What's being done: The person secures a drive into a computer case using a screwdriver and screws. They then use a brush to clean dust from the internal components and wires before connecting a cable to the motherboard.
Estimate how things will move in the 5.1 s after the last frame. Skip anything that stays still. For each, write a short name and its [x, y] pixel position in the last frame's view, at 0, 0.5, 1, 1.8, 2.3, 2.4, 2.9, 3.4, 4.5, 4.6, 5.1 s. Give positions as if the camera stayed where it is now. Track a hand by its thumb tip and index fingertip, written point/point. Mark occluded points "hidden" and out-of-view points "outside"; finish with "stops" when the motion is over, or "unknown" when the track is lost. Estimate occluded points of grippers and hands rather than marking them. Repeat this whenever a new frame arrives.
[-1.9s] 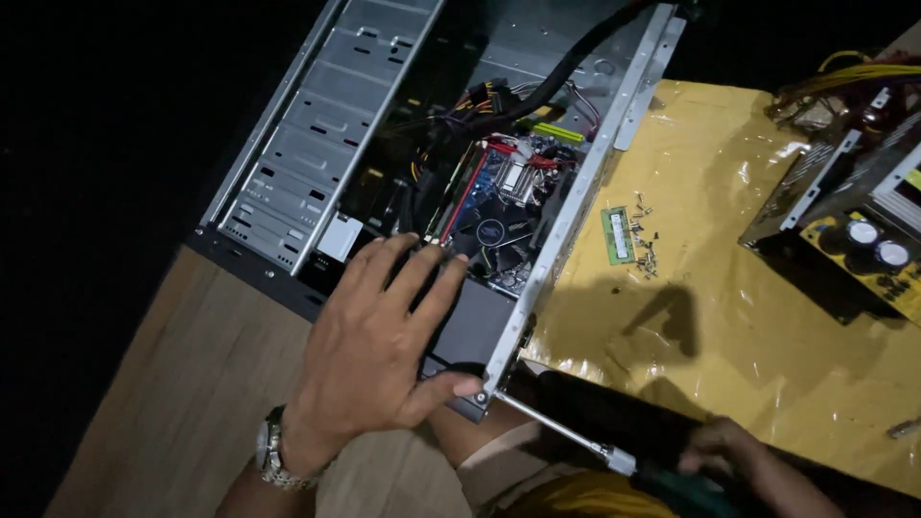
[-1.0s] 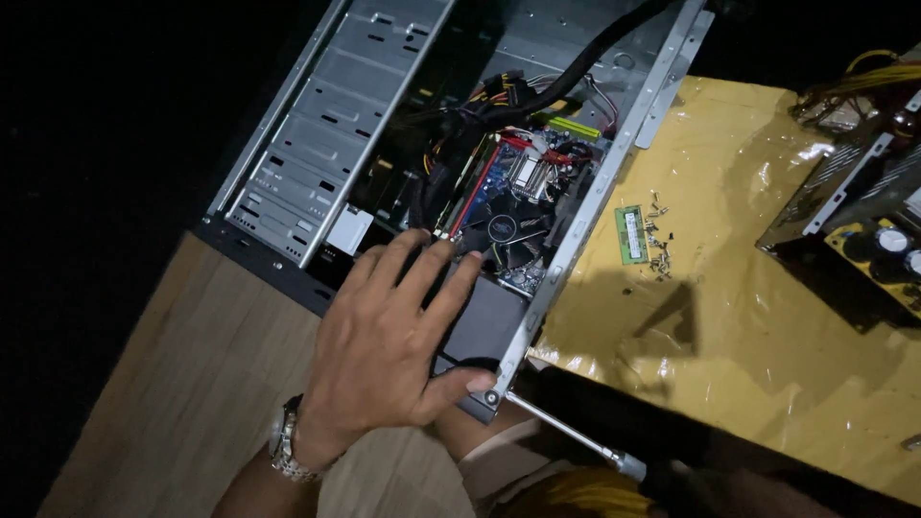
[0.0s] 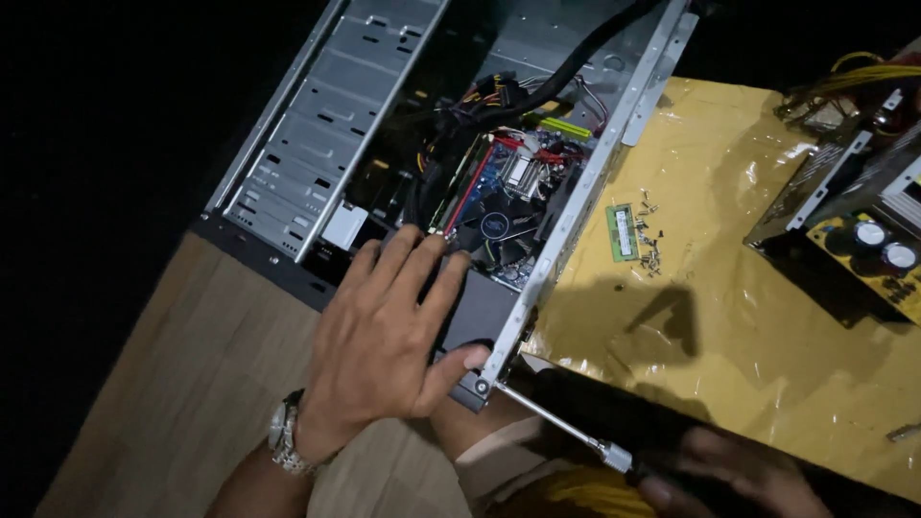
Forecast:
green-handled screwdriver: [619, 458] [706, 422] [726, 349] [736, 356] stops
wooden paintbrush with red tip: hidden hidden outside outside outside outside outside outside [831, 386] [749, 436] [824, 418]
black sleeved power cable with 24-pin connector: [578, 58] [578, 58] [586, 58] [675, 122] [760, 416] [797, 406] [688, 272] [667, 271] [652, 282] [669, 286] [678, 264]
left hand: [486, 352]/[462, 256] [470, 363]/[454, 260] [492, 187]/[467, 160] [644, 112]/[690, 55] [699, 468]/[840, 349] [684, 441]/[773, 334] [689, 363]/[712, 259] [694, 357]/[722, 257] [683, 342]/[702, 287] [678, 326]/[704, 272] [669, 322]/[734, 272]
right hand: [649, 487]/[688, 457] [724, 460]/[723, 449] [742, 379]/[748, 345] [832, 387]/[883, 273] [714, 386]/[763, 330] [760, 398]/[796, 348] outside outside [700, 341]/[719, 307] [699, 350]/[709, 324] [700, 347]/[702, 321]

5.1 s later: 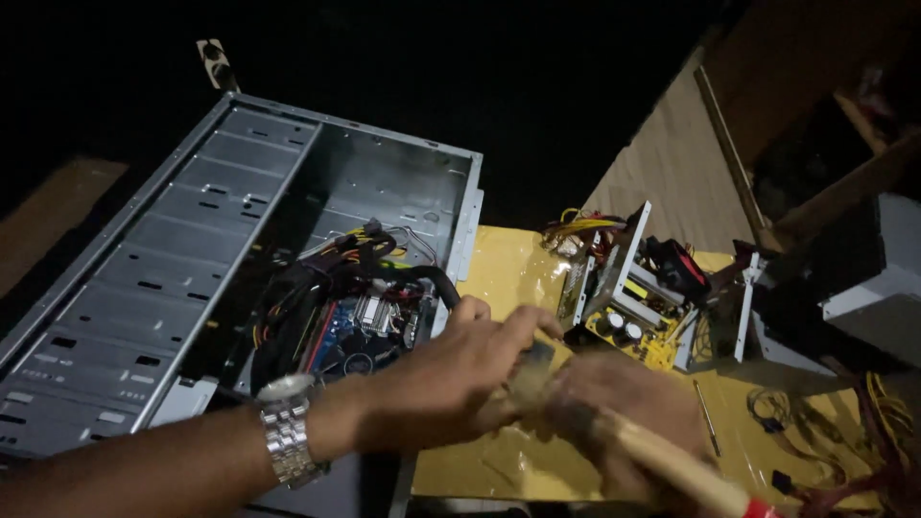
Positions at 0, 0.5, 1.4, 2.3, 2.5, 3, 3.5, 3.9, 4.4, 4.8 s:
wooden paintbrush with red tip: [640, 443] [678, 384] [678, 413] [686, 405] [693, 405] [685, 453] [662, 460] [590, 449] [666, 436] [597, 384]
black sleeved power cable with 24-pin connector: [530, 360] [519, 333] [516, 343] [519, 356] [516, 358] [513, 369] [516, 364] [461, 315] [518, 279] [508, 252]
left hand: [537, 404]/[561, 357] [545, 393]/[555, 313] [549, 402]/[573, 336] [544, 411]/[573, 340] [540, 408]/[577, 346] [540, 425]/[564, 339] [543, 426]/[570, 302] [518, 421]/[558, 300] [531, 297]/[558, 254] [493, 246]/[527, 224]
right hand: [559, 419]/[553, 398] [580, 364]/[581, 344] [571, 395]/[572, 381] [607, 405]/[596, 357] [582, 413]/[580, 375] [573, 402]/[564, 403] [558, 427]/[540, 393] [511, 430]/[502, 406] [563, 379]/[582, 345] [516, 308]/[517, 280]

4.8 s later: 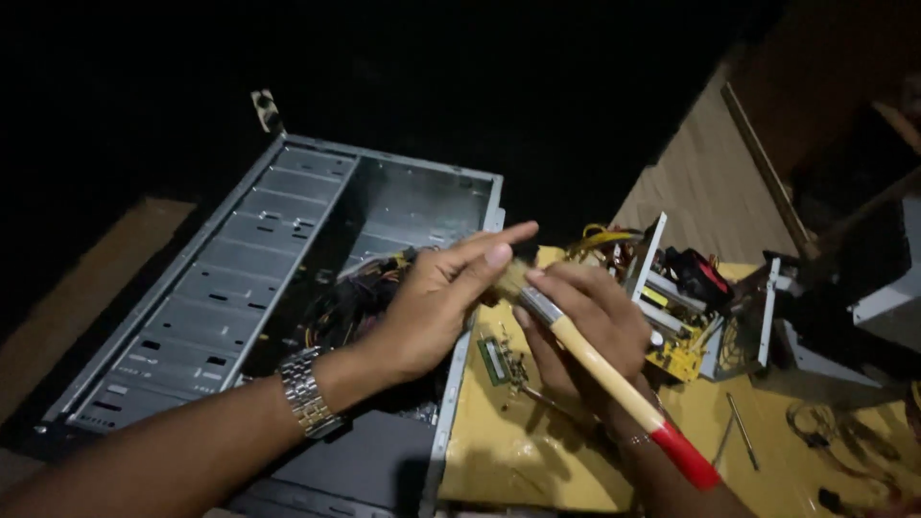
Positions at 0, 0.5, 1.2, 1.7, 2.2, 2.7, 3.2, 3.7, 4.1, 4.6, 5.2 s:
wooden paintbrush with red tip: [604, 374] [596, 385] [601, 425] [630, 408] [579, 411] [568, 413] [655, 413] [712, 433] [686, 429] [700, 425] [700, 425]
black sleeved power cable with 24-pin connector: [518, 256] [520, 260] [526, 321] [477, 369] [468, 370] [468, 361] [476, 376] [494, 381] [491, 381] [510, 378] [513, 332]
left hand: [503, 250]/[535, 232] [507, 254]/[541, 235] [547, 369]/[554, 253] [461, 320]/[481, 347] [462, 328]/[485, 357] [472, 336]/[475, 362] [471, 330]/[480, 358] [472, 328]/[474, 357] [467, 330]/[465, 356] [510, 378]/[529, 354] [556, 356]/[543, 339]
right hand: [528, 307]/[527, 281] [512, 314]/[525, 291] [537, 361]/[542, 330] [525, 415]/[516, 387] [492, 407]/[484, 412] [492, 399]/[476, 384] [620, 452]/[611, 417] [724, 467]/[724, 436] [719, 457]/[706, 412] [534, 365]/[531, 367] [532, 353]/[548, 382]

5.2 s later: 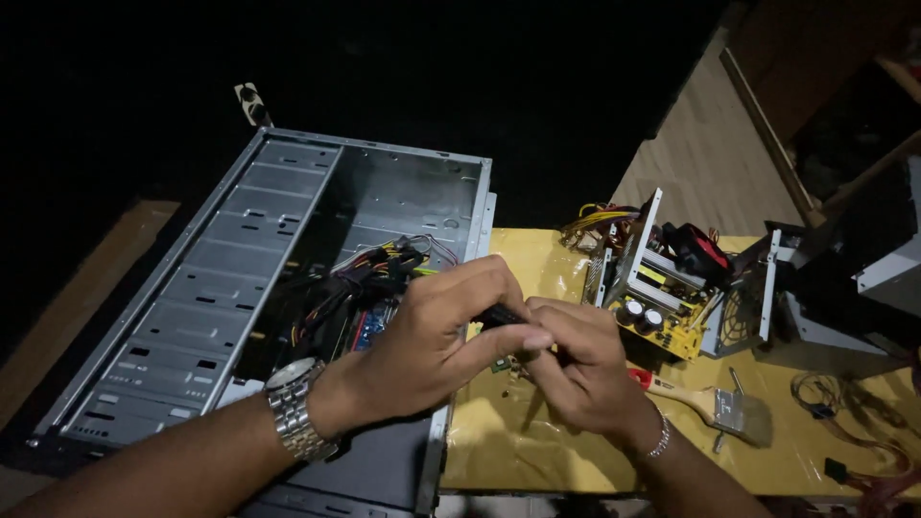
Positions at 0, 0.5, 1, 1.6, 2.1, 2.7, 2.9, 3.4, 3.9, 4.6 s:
black sleeved power cable with 24-pin connector: [501, 317] [480, 296] [478, 292] [421, 245] [424, 140] [380, 246] [413, 242] [413, 234] [392, 218] [383, 218]
left hand: [543, 340]/[530, 323] [510, 286]/[492, 312] [500, 264]/[491, 291] [399, 187]/[434, 193] [348, 118]/[353, 167] [367, 243]/[367, 265] [365, 241]/[367, 253] [432, 315]/[461, 326] [472, 334]/[455, 317] [408, 322]/[416, 314]
right hand: [523, 337]/[541, 366] [502, 303]/[519, 335] [482, 318]/[485, 340] [431, 272]/[398, 213] [436, 185]/[411, 114] [434, 307]/[393, 333] [450, 277]/[419, 323] [457, 270]/[450, 277] [432, 259]/[418, 269] [410, 262]/[408, 267]

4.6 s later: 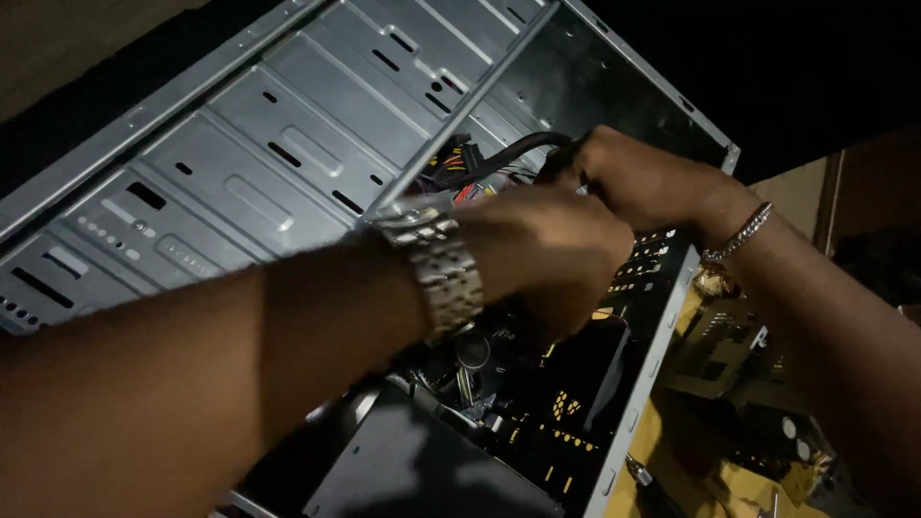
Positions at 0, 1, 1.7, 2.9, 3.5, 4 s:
black sleeved power cable with 24-pin connector: [554, 147] [546, 159] [559, 160] [552, 154] [550, 137] [563, 164]
thin wires with white connectors: [597, 295] [594, 147] [527, 252] hidden hidden hidden
left hand: [542, 321]/[545, 308] [531, 52]/[570, 61] [480, 261]/[478, 261] [514, 317]/[519, 317] [501, 326]/[520, 323] [520, 332]/[531, 303]
right hand: [555, 225]/[549, 230] [577, 234]/[537, 231] [574, 247]/[547, 228] [567, 242]/[549, 224] [550, 225]/[559, 228] [584, 249]/[599, 257]

